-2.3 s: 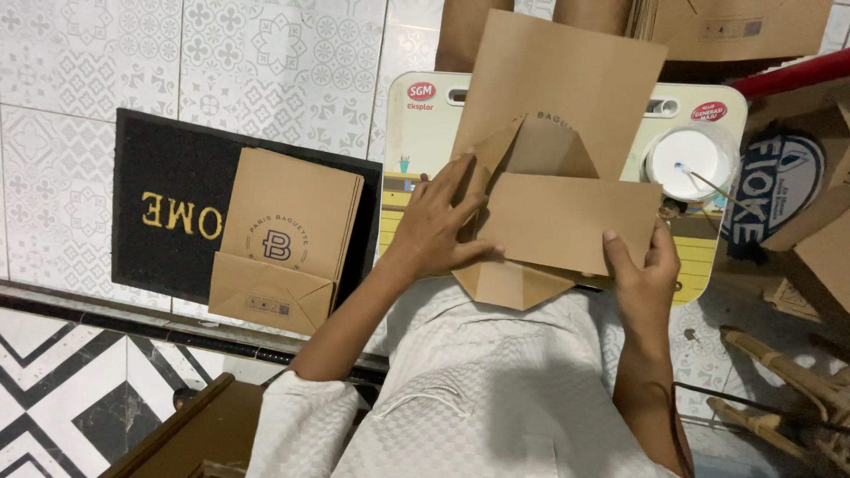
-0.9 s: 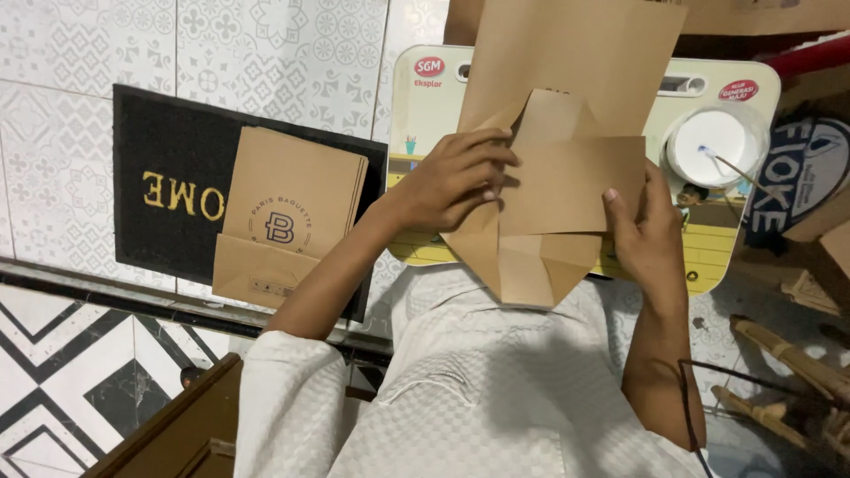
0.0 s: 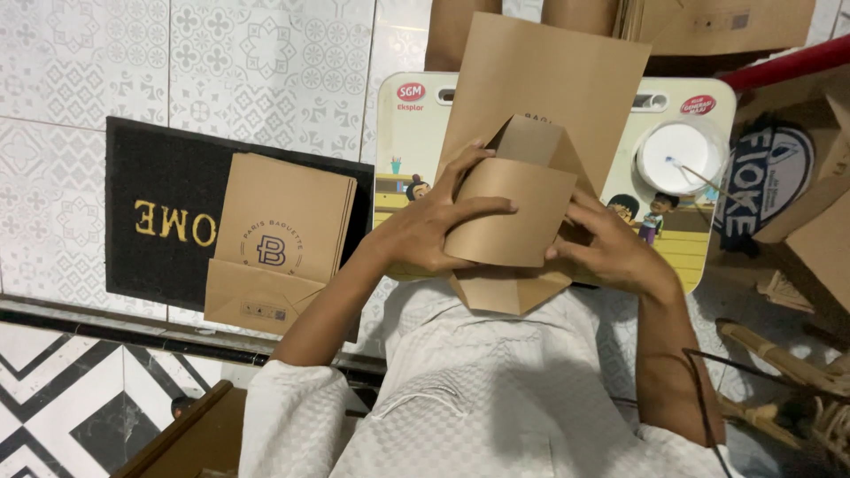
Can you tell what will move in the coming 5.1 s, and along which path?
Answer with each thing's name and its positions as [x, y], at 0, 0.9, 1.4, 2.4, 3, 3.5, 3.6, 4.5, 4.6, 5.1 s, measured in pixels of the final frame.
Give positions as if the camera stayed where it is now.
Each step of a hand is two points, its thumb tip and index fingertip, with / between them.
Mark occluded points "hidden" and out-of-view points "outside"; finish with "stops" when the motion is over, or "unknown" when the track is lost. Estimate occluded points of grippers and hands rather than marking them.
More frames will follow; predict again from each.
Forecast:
brown paper bag: [531, 143] [522, 158] [527, 162] [528, 161] [542, 160] [540, 154] [543, 155] [536, 150] [537, 150] [526, 150]
rectangular brown cardboard piece: [511, 212] [488, 218] [507, 227] [511, 230] [530, 221] [523, 217] [524, 218] [532, 210] stops
left hand: [486, 277]/[515, 210] [462, 256]/[486, 206] [492, 276]/[525, 222] [505, 290]/[532, 221] [506, 250]/[493, 177] [493, 226]/[478, 179] [491, 217]/[477, 172] [525, 252]/[539, 209] [527, 254]/[539, 204] [520, 246]/[526, 204]
right hand: [542, 254]/[533, 201] [598, 216]/[581, 209] [575, 212]/[566, 212] [553, 240]/[555, 233] [563, 232]/[535, 204] [521, 268]/[514, 196] [522, 268]/[513, 195] [518, 255]/[528, 224] [525, 251]/[536, 214] [704, 197]/[728, 180]

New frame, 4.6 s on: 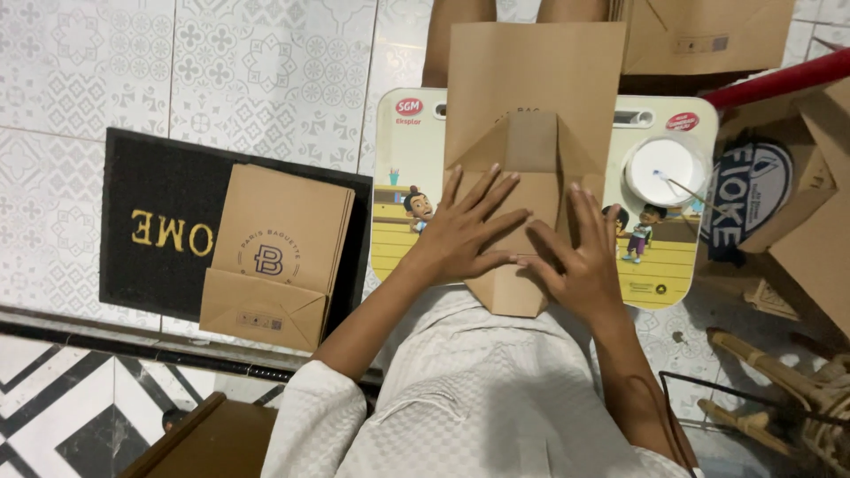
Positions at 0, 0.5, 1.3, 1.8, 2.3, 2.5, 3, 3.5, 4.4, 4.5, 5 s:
thin glue brush: [681, 187] [681, 187] [647, 191] [667, 193] [688, 196] [679, 200] [591, 170] [585, 178] [591, 199] [590, 199] [529, 190]
left hand: [521, 260]/[533, 212] [514, 252]/[520, 211] [520, 250]/[519, 213] [519, 250]/[518, 214] [516, 253]/[515, 220] [499, 243]/[502, 226] [515, 243]/[524, 214] [540, 262]/[544, 238] [540, 260]/[542, 238] [539, 261]/[543, 238] [467, 198]/[445, 162]
right hand: [519, 257]/[529, 221] [690, 206]/[712, 189] [653, 208]/[657, 208] [676, 210]/[681, 211] [709, 215]/[703, 217] [700, 225]/[694, 223] [604, 185]/[607, 179] [598, 193]/[598, 190] [606, 218]/[608, 216] [606, 216]/[606, 215] [545, 204]/[546, 202]

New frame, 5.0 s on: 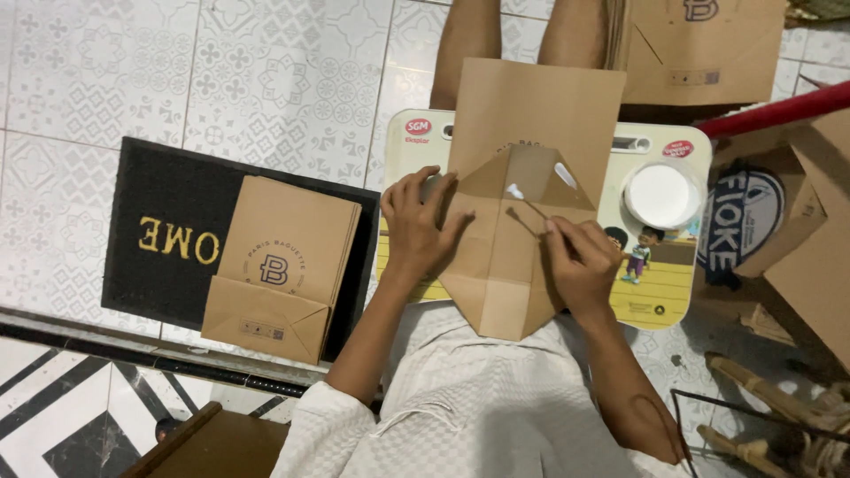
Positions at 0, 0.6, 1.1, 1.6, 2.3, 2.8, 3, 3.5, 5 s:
thin glue brush: [534, 207] [482, 199] [512, 177] [494, 194] [548, 174] [531, 171] [543, 174] [546, 170] [472, 210]
right hand: [549, 220]/[550, 219] [496, 213]/[497, 213] [527, 191]/[528, 192] [508, 209]/[512, 212] [559, 191]/[558, 188] [541, 191]/[540, 192] [552, 192]/[551, 190] [553, 189]/[552, 188] [483, 221]/[485, 222]

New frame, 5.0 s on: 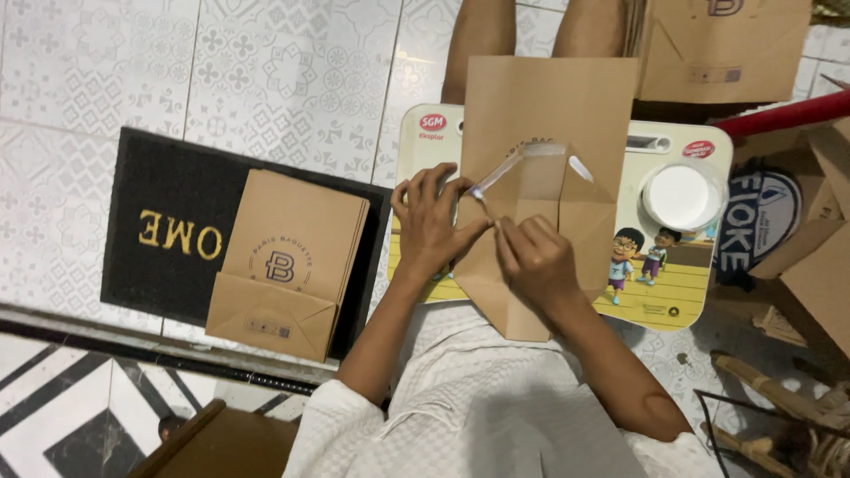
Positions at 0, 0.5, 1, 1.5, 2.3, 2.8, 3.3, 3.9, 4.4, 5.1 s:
brown paper bag: [542, 190] [542, 190] [542, 191] [541, 191] [526, 198] stops
thin glue brush: [489, 211] [488, 209] [537, 173] [606, 200] [591, 199] [581, 233] [586, 208] [487, 267] [513, 250] [584, 216]
left hand: [490, 223]/[468, 186] [490, 223]/[465, 183] [492, 226]/[467, 183] [491, 228]/[470, 180] [471, 194]/[470, 136] [471, 191]/[469, 139] [465, 195]/[471, 142] [479, 196]/[471, 141] stops
right hand: [499, 223]/[501, 223] [497, 223]/[500, 223] [551, 191]/[551, 189] [625, 216]/[629, 214] [615, 197]/[617, 198] [608, 230]/[605, 226] [614, 213]/[610, 211] [503, 290]/[498, 282] [533, 268]/[526, 267] [613, 221]/[610, 215]

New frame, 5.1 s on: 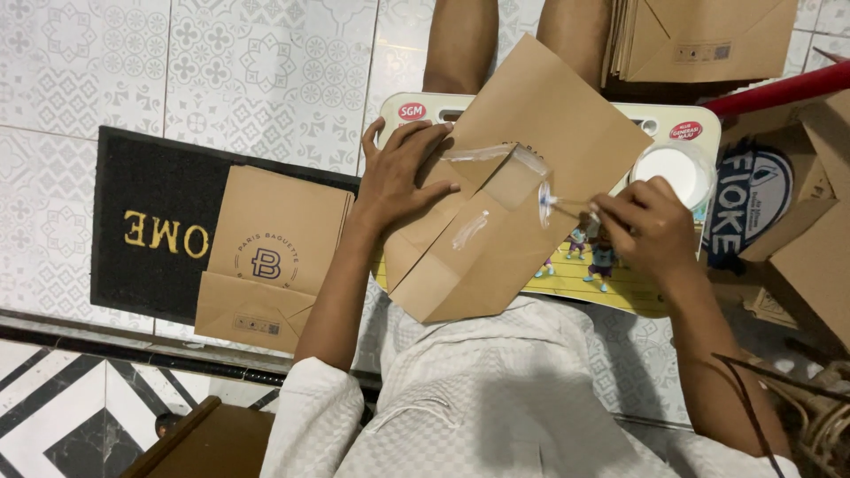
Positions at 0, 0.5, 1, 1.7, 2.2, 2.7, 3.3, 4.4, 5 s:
thin glue brush: [570, 202] [571, 208] [573, 201] [475, 257] [476, 257] [570, 205] [569, 213] stops
right hand: [599, 206]/[595, 200] [599, 212]/[591, 201] [600, 207]/[597, 199] [495, 275]/[487, 266] [491, 272]/[488, 268] [598, 209]/[596, 203] [602, 218]/[592, 209] [593, 219]/[587, 213] [591, 217]/[586, 210]

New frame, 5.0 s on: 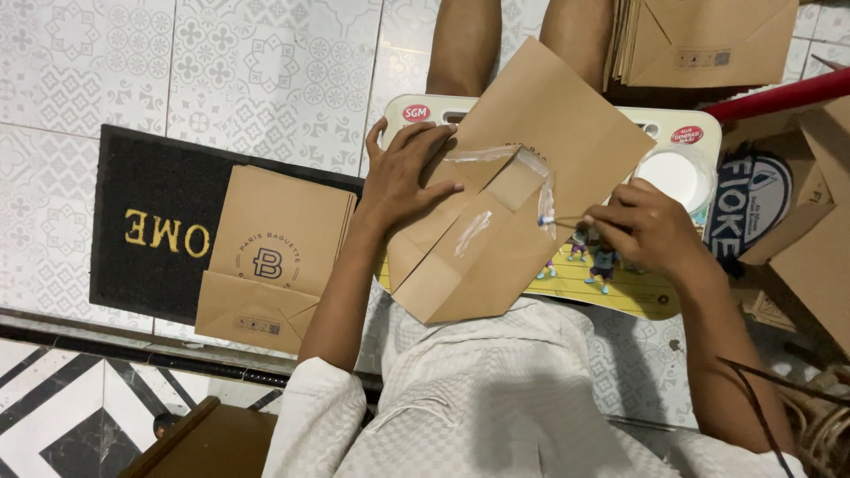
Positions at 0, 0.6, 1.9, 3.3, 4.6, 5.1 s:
thin glue brush: [567, 219] [475, 265] [514, 216] [507, 222] [517, 218] [488, 267]
right hand: [592, 219]/[587, 212] [499, 284]/[496, 283] [535, 226]/[533, 222] [530, 234]/[525, 237] [536, 229]/[535, 231] [504, 285]/[501, 280]

